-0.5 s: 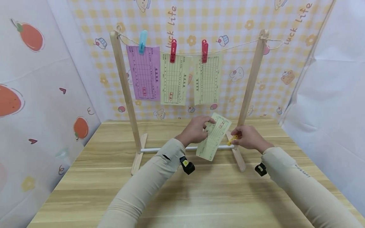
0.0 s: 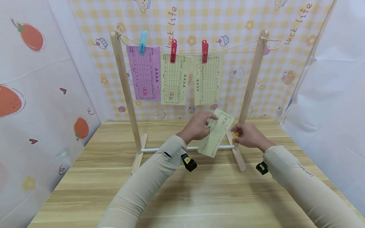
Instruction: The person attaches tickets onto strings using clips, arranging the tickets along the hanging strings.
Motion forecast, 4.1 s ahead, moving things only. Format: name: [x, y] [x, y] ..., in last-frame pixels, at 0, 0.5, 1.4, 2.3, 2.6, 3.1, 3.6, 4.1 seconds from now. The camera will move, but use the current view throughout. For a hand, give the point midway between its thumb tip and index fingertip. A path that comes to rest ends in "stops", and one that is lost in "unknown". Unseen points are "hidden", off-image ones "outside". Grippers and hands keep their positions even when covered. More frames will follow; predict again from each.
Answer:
pale green paper ticket: [216, 134] [218, 129] [222, 120] [228, 109] [227, 107] [225, 100] [229, 96] [231, 91]
yellow clothes clip: [236, 135] [235, 131] [240, 122] [244, 112] [244, 109] [245, 100] [246, 93] [248, 83]
left hand: [211, 125] [212, 121] [216, 111] [221, 100] [220, 98] [219, 91] [221, 87] [223, 81]
right hand: [231, 137] [233, 134] [236, 120] [241, 103] [242, 99] [244, 90] [245, 81] [247, 71]

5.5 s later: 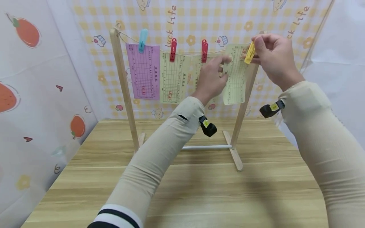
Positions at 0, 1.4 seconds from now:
yellow clothes clip: [250, 53] [244, 35]
right hand: [252, 38] [245, 21]

